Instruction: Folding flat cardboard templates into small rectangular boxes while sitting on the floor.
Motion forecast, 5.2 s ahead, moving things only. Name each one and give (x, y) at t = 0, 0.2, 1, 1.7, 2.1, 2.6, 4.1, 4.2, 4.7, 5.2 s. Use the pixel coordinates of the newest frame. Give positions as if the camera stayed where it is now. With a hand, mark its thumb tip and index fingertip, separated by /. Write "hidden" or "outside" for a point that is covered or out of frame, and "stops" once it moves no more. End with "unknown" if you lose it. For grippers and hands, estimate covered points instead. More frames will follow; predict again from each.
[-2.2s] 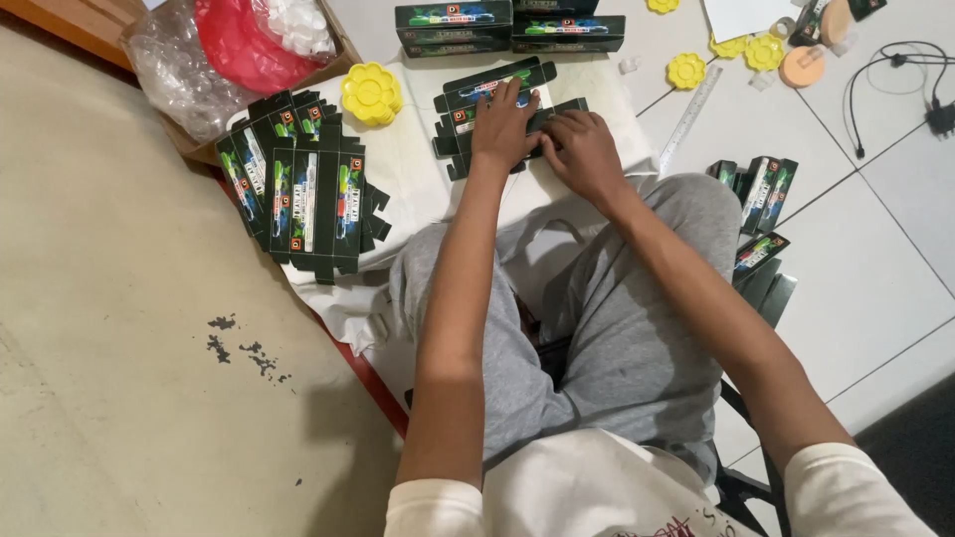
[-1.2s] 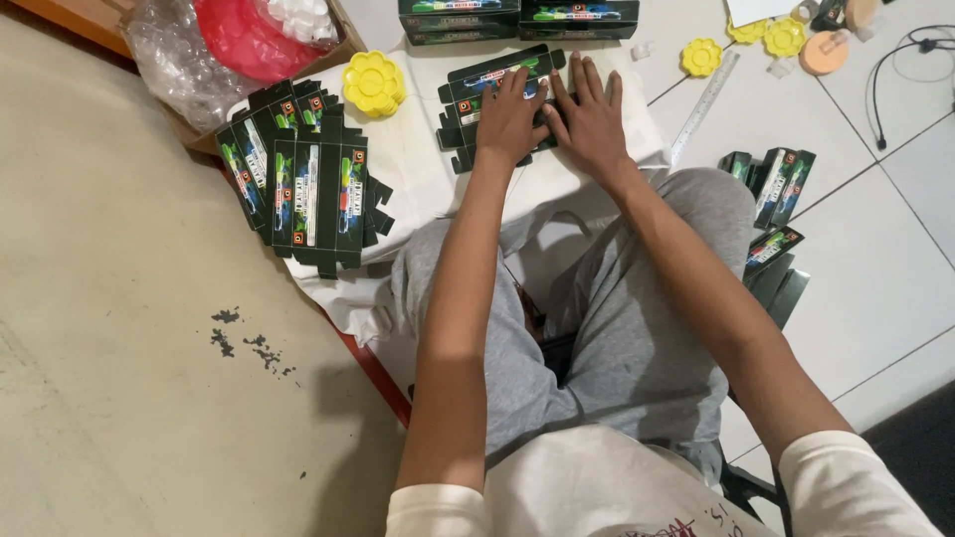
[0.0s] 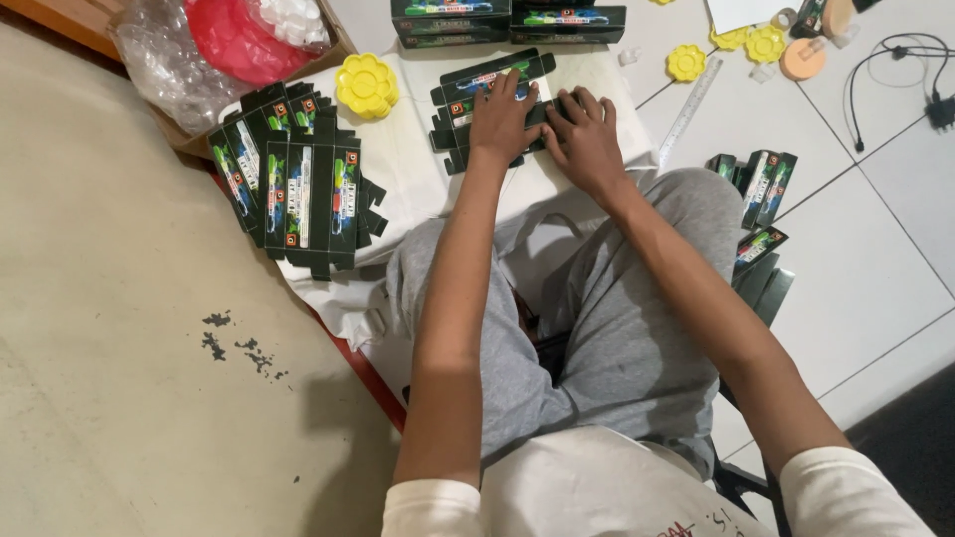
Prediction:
left hand: (538, 127)/(532, 86) (530, 128)/(534, 89) (529, 130)/(533, 86) (533, 126)/(532, 85) (530, 128)/(531, 87) (526, 130)/(529, 81) (558, 144)/(559, 122) (557, 144)/(557, 122) (557, 161)/(560, 115) (514, 129)/(516, 117)
right hand: (546, 131)/(550, 110) (537, 125)/(540, 80) (531, 110)/(543, 67) (539, 116)/(547, 84) (536, 127)/(541, 104) (536, 125)/(540, 101) (575, 110)/(585, 87) (577, 103)/(582, 86) (565, 101)/(567, 76) (549, 128)/(541, 117)

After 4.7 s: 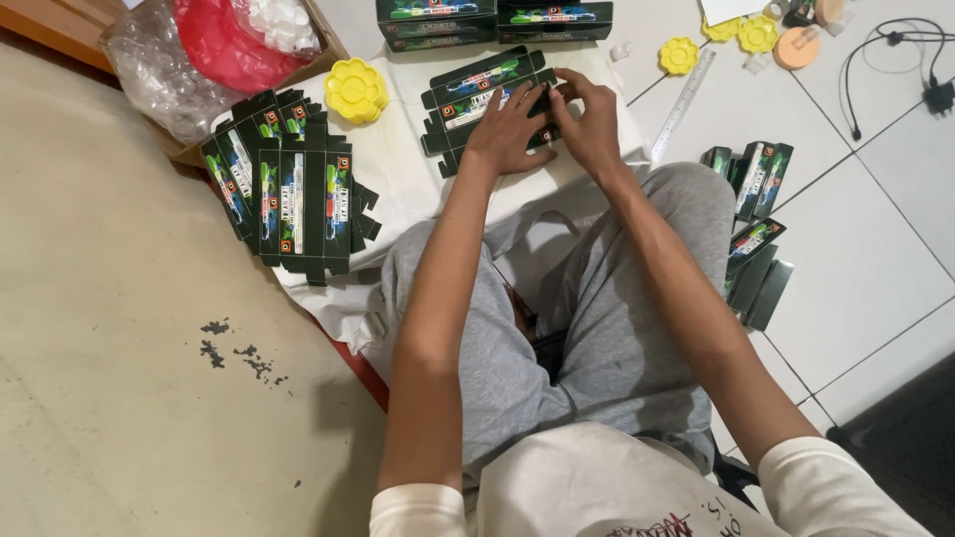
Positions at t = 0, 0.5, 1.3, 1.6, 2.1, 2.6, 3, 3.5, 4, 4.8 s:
left hand: (550, 157)/(552, 111) (505, 126)/(507, 114) (508, 146)/(520, 108) (512, 145)/(521, 109) (524, 150)/(521, 112) (522, 144)/(520, 115) (514, 137)/(508, 126) (513, 140)/(516, 111) (516, 141)/(520, 110) (526, 153)/(522, 109)
right hand: (554, 97)/(554, 71) (539, 123)/(531, 113) (544, 124)/(542, 100) (529, 120)/(538, 86) (530, 125)/(540, 93) (544, 142)/(543, 109) (533, 150)/(534, 115) (526, 152)/(530, 110) (525, 128)/(530, 89) (533, 128)/(535, 117)

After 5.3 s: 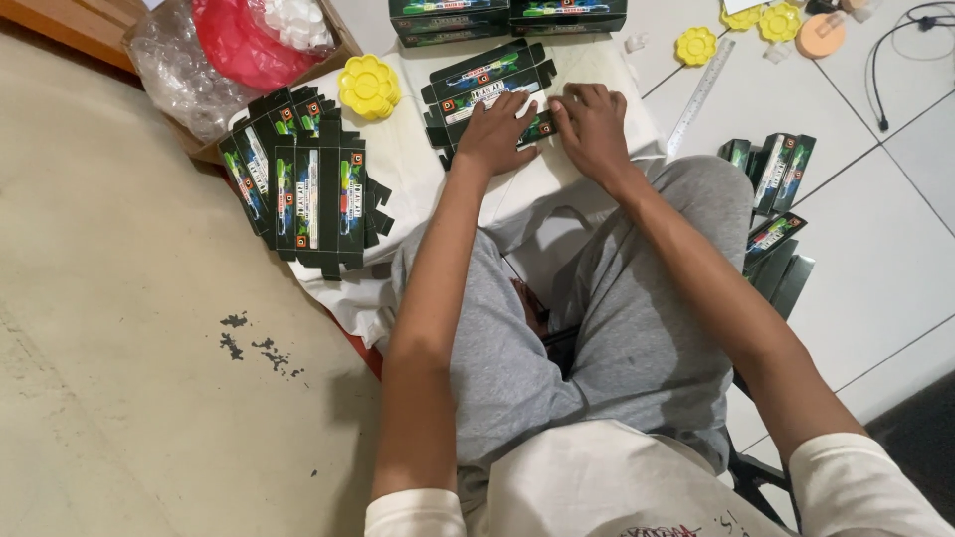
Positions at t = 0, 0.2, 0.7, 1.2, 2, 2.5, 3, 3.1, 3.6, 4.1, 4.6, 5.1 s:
left hand: (534, 150)/(533, 103) (536, 146)/(531, 103) (533, 141)/(532, 110) (529, 139)/(533, 108) (524, 127)/(528, 114) stops
right hand: (553, 106)/(553, 101) (541, 116)/(544, 76) (537, 114)/(542, 82) (540, 118)/(544, 92) (541, 124)/(541, 114) (537, 116)/(540, 82) (537, 111)/(542, 80) (537, 111)/(543, 83) (537, 120)/(542, 105) (540, 103)/(545, 126) (535, 115)/(539, 78) (531, 116)/(541, 80)

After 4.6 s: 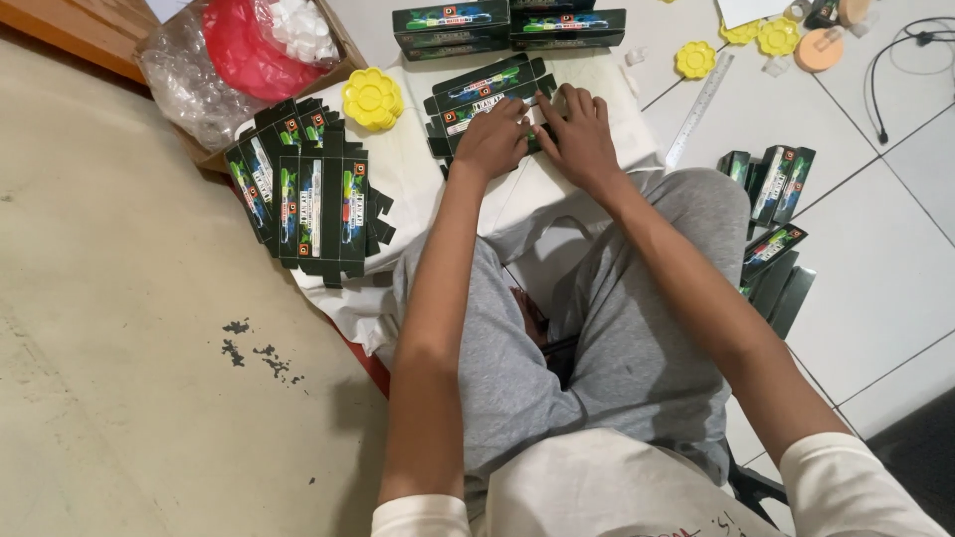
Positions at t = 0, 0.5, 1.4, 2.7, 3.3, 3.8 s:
right hand: (535, 126)/(539, 90) (531, 127)/(542, 92) (536, 129)/(540, 126) (534, 133)/(539, 93) (540, 137)/(539, 119) (552, 122)/(555, 135)

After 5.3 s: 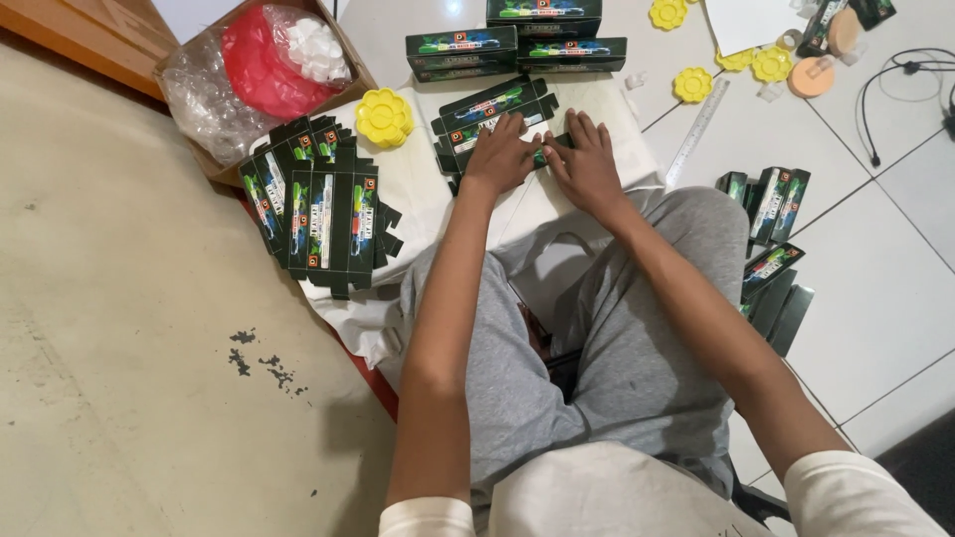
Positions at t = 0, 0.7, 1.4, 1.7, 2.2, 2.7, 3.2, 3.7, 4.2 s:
left hand: (530, 157)/(538, 151) (532, 164)/(539, 148) (530, 161)/(536, 149) (525, 160)/(537, 144) (529, 150)/(536, 139) (521, 143)/(531, 99) (538, 152)/(561, 120) (548, 150)/(565, 126) (545, 152)/(564, 121)
right hand: (543, 148)/(542, 138) (543, 146)/(556, 162) (542, 147)/(545, 113) (542, 149)/(545, 117) (544, 158)/(543, 145) (552, 150)/(553, 126) (569, 143)/(572, 126) (574, 133)/(581, 113) (576, 120)/(577, 108)

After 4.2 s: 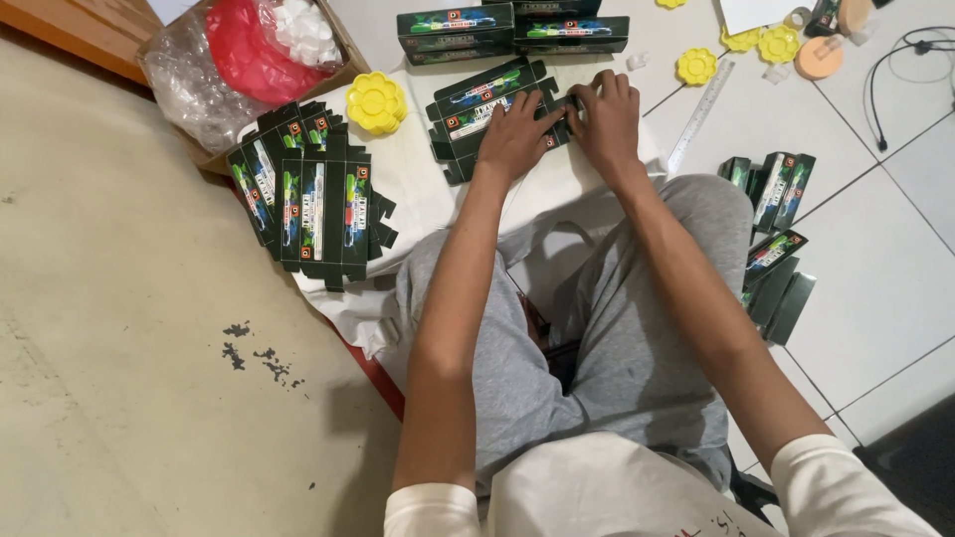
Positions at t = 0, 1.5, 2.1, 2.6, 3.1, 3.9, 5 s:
left hand: (541, 139)/(560, 106) (546, 143)/(561, 106) (545, 142)/(561, 108) (543, 145)/(555, 111) (541, 145)/(555, 110) (549, 144)/(556, 107) (558, 148)/(557, 105)
right hand: (572, 105)/(574, 92) (572, 111)/(569, 96) (574, 120)/(572, 103) (569, 128)/(567, 109) (565, 129)/(568, 117) (568, 131)/(568, 96) (573, 149)/(573, 119)

